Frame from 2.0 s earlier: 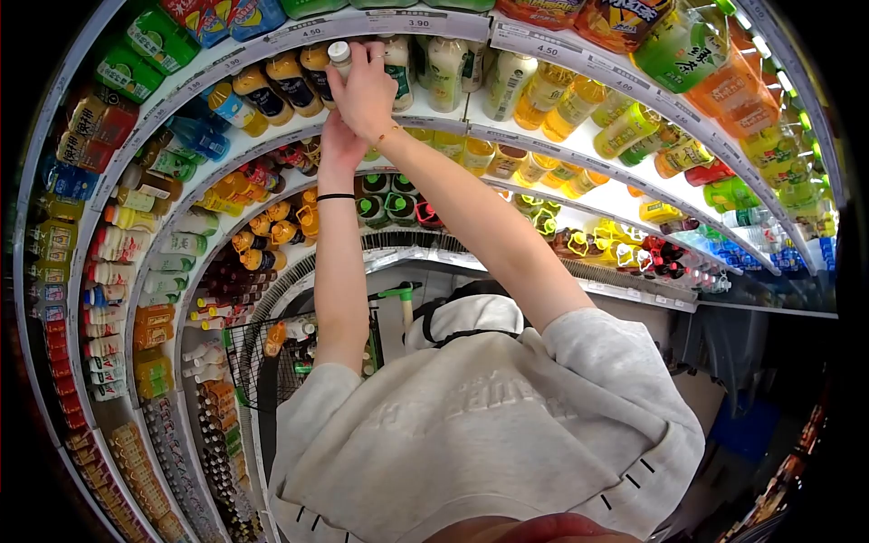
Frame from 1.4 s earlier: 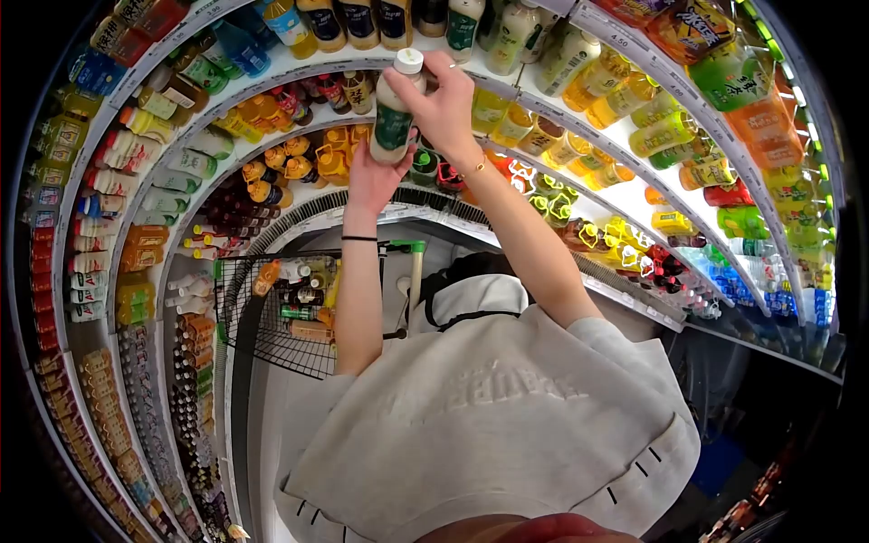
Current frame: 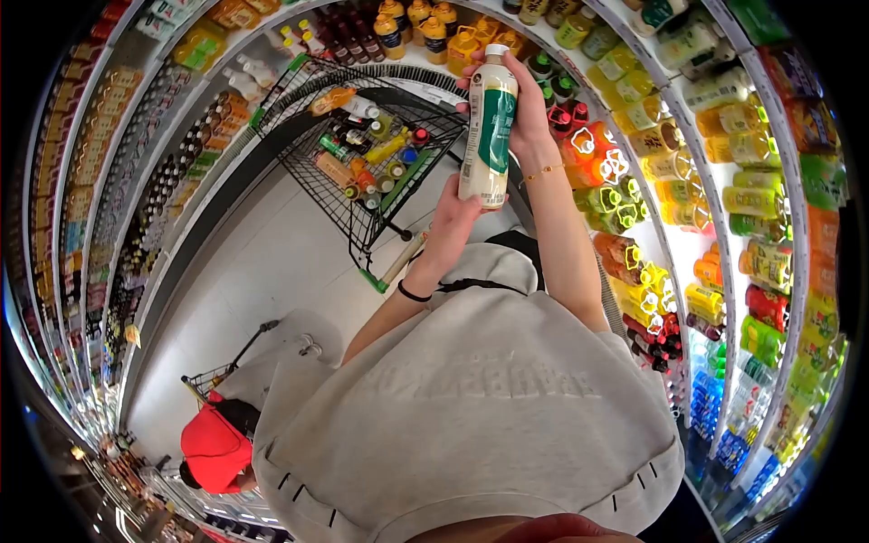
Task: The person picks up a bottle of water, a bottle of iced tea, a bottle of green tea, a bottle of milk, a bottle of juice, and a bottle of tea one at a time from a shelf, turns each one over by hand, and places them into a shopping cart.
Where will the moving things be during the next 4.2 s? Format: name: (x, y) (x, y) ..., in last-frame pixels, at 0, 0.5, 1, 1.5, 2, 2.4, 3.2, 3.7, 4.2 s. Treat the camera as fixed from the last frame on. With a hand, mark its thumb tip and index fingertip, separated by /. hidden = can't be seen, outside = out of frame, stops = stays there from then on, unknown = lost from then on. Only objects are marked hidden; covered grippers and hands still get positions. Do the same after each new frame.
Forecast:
white bottle with green label: (490, 129) (441, 142) (466, 143) (497, 148) (514, 140) (494, 144) (466, 158) (484, 171) (578, 191)
left hand: (481, 196)/(482, 172) (466, 211)/(420, 186) (479, 213)/(454, 180) (507, 214)/(465, 171) (500, 202)/(496, 172) (500, 207)/(462, 167) (490, 228)/(447, 185) (500, 232)/(469, 194) (578, 237)/(537, 208)
right hand: (508, 54)/(474, 57) (447, 63)/(419, 75) (476, 68)/(441, 76) (520, 71)/(491, 77) (546, 68)/(511, 63) (522, 67)/(485, 67) (464, 82)/(441, 85) (477, 103)/(451, 102) (603, 141)/(590, 129)

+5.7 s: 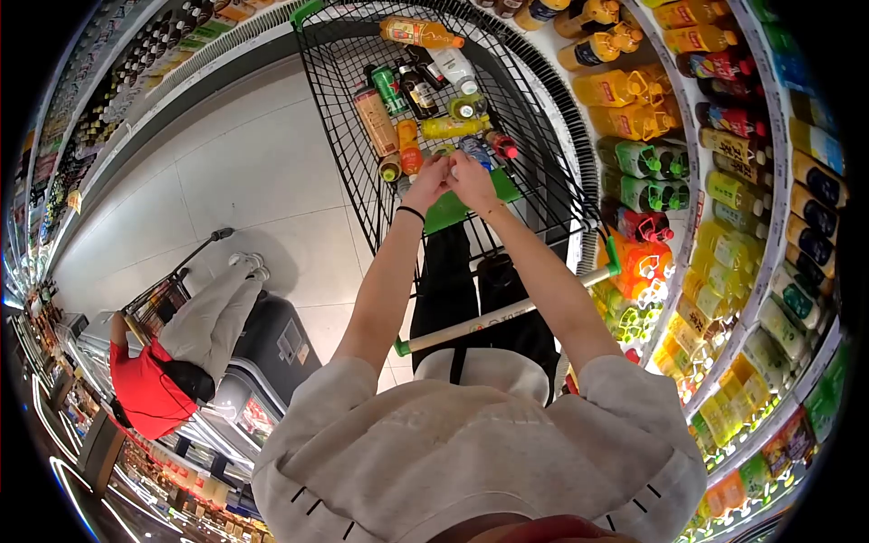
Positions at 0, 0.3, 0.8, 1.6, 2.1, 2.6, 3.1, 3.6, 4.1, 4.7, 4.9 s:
red and blue labeled iced tea bottle: (500, 143) (500, 143) (500, 143) (498, 146) (517, 161) (665, 280) (699, 345) (726, 259) (722, 129) (718, 95) (722, 92)
left hand: (444, 155)/(449, 154) (438, 146)/(440, 142) (433, 139)/(440, 139) (493, 148)/(500, 143) (522, 176)/(523, 142) (640, 329)/(658, 288) (673, 386)/(687, 365) (706, 286)/(720, 254) (721, 136)/(730, 113) (723, 106)/(720, 88) (725, 95)/(721, 83)
right hand: (448, 174)/(455, 163) (438, 160)/(445, 148) (436, 154)/(441, 139) (510, 154)/(511, 150) (535, 168)/(543, 160) (731, 308)/(722, 289) (738, 394)/(748, 354) (740, 322)/(767, 299) (741, 150)/(762, 141) (732, 103)/(753, 105) (735, 98)/(753, 104)

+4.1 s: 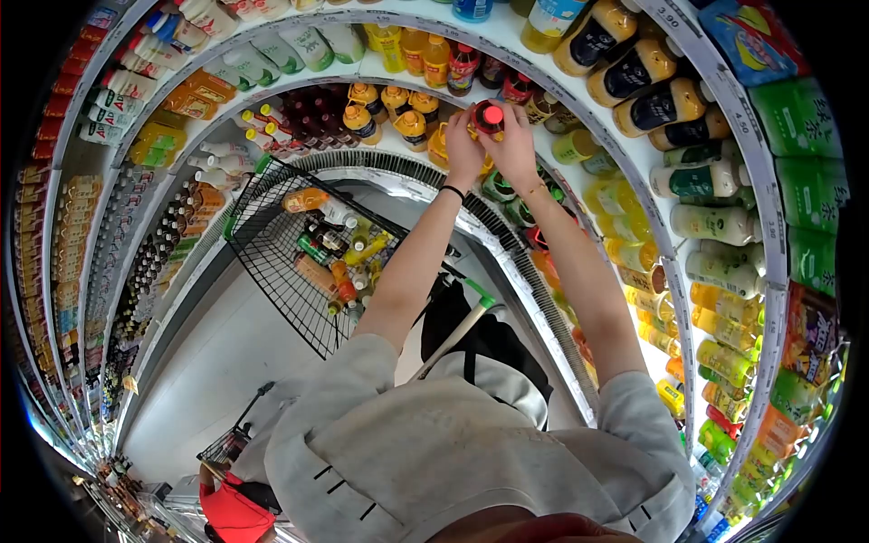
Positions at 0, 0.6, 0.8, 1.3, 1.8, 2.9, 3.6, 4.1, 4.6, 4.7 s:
red and blue labeled iced tea bottle: (486, 121) (484, 85) (486, 79) stops
black wire shopping cart with green trim: (333, 261) (333, 261) (333, 261) (333, 261) (343, 274) (333, 271) (328, 265) (326, 264) (320, 278) (316, 278)
left hand: (483, 130)/(472, 105) (486, 95)/(473, 83) (479, 84)/(470, 78) (481, 118)/(471, 109) (418, 315)/(414, 314) (415, 384)/(406, 391) (408, 404)/(410, 378) (407, 389)/(406, 374) (412, 399)/(410, 395) (404, 385)/(404, 391)
right hand: (482, 133)/(494, 101) (478, 90)/(496, 67) (479, 81)/(500, 63) (476, 115)/(492, 94) (468, 301)/(466, 290) (459, 343)/(456, 332) (445, 357)/(443, 342) (442, 361)/(440, 344) (431, 366)/(432, 339) (428, 364)/(430, 338)

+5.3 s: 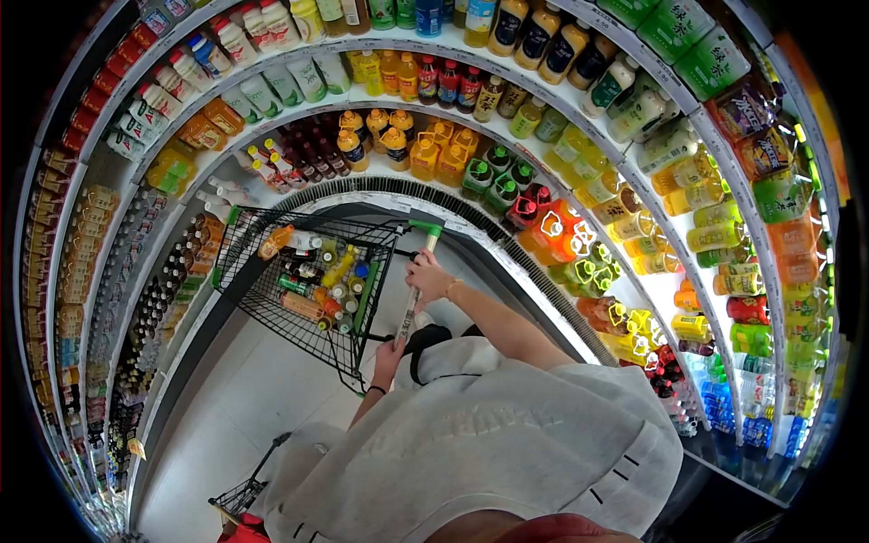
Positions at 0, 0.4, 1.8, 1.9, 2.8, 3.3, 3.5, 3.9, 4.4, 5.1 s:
blue water bottle: (429, 16) (429, 16) (429, 16) (429, 16) (410, 36) (317, 232) (309, 282) (301, 313) (304, 312) (310, 294)
left hand: (405, 338)/(398, 351) (397, 332)/(394, 345) (401, 167)/(414, 163) (404, 105)/(417, 100) (387, 57)/(394, 53) (327, 286)/(339, 258) (331, 331)/(342, 302) (319, 364)/(328, 311) (352, 322)/(324, 334) (345, 315)/(315, 333)
right hand: (420, 315)/(415, 289) (410, 306)/(405, 282) (417, 83)/(423, 66) (423, 44)/(432, 23) (392, 15)/(395, 11) (263, 191)/(262, 204) (244, 250)/(247, 265) (235, 292)/(236, 311) (236, 303)/(243, 320) (243, 283)/(248, 296)

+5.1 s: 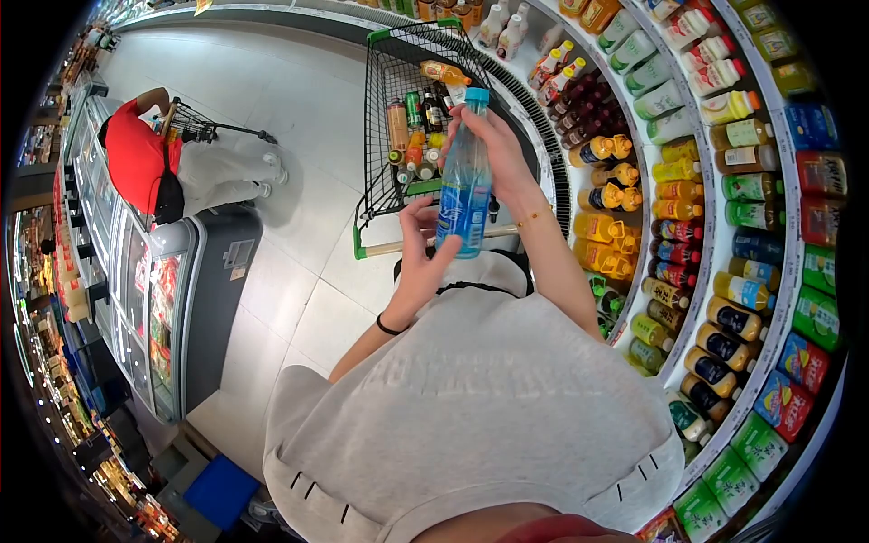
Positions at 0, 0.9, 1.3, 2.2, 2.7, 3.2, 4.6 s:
blue water bottle: (466, 179) (469, 174) (505, 181) (469, 145) (477, 141) (477, 140) (485, 148)
left hand: (463, 240)/(428, 200) (486, 229)/(438, 183) (503, 256)/(469, 201) (464, 167)/(461, 146) (475, 145)/(480, 150) (481, 141)/(485, 150) (443, 144)/(445, 137)
right hand: (469, 111)/(453, 116) (464, 133)/(449, 127) (524, 106)/(499, 112) (471, 149)/(479, 145) (480, 146)/(487, 141) (478, 153)/(483, 155) (481, 154)/(481, 158)

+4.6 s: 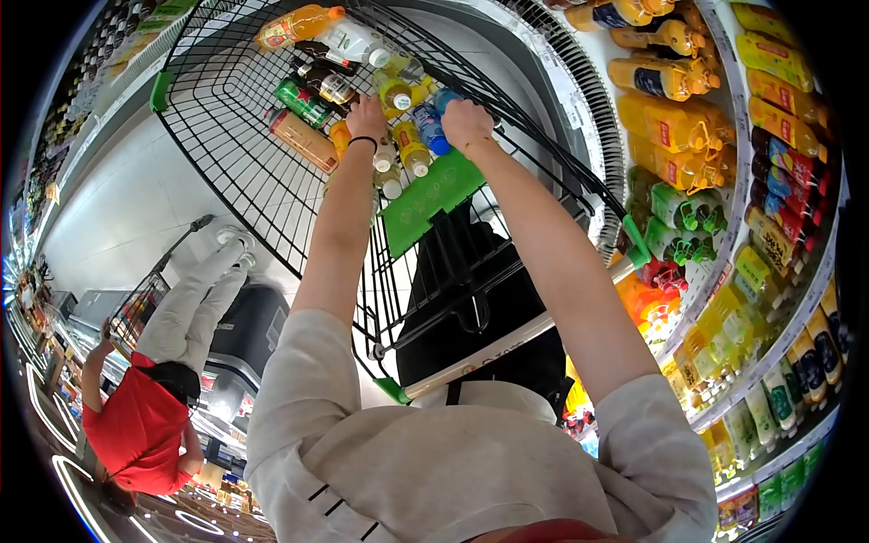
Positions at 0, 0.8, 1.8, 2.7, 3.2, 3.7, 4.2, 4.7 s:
blue water bottle: (451, 105) (458, 103) (543, 166) hidden hidden hidden hidden hidden
yellow honey citron drink bottle: (401, 102) (385, 115) (408, 152) (647, 405) (662, 454) (660, 466) (642, 464) (631, 467)
left hand: (378, 118)/(373, 104) (378, 134)/(367, 110) (379, 139)/(358, 136) (611, 442)/(633, 402) (637, 476)/(659, 460) (639, 488)/(661, 474) (625, 486)/(641, 472) (617, 482)/(630, 470)
right hand: (452, 117)/(453, 119) (460, 116)/(466, 100) (499, 233)/(497, 218) (662, 455)/(669, 402) (660, 488)/(676, 464) (656, 493)/(668, 472) (638, 489)/(649, 471) (630, 492)/(639, 475)

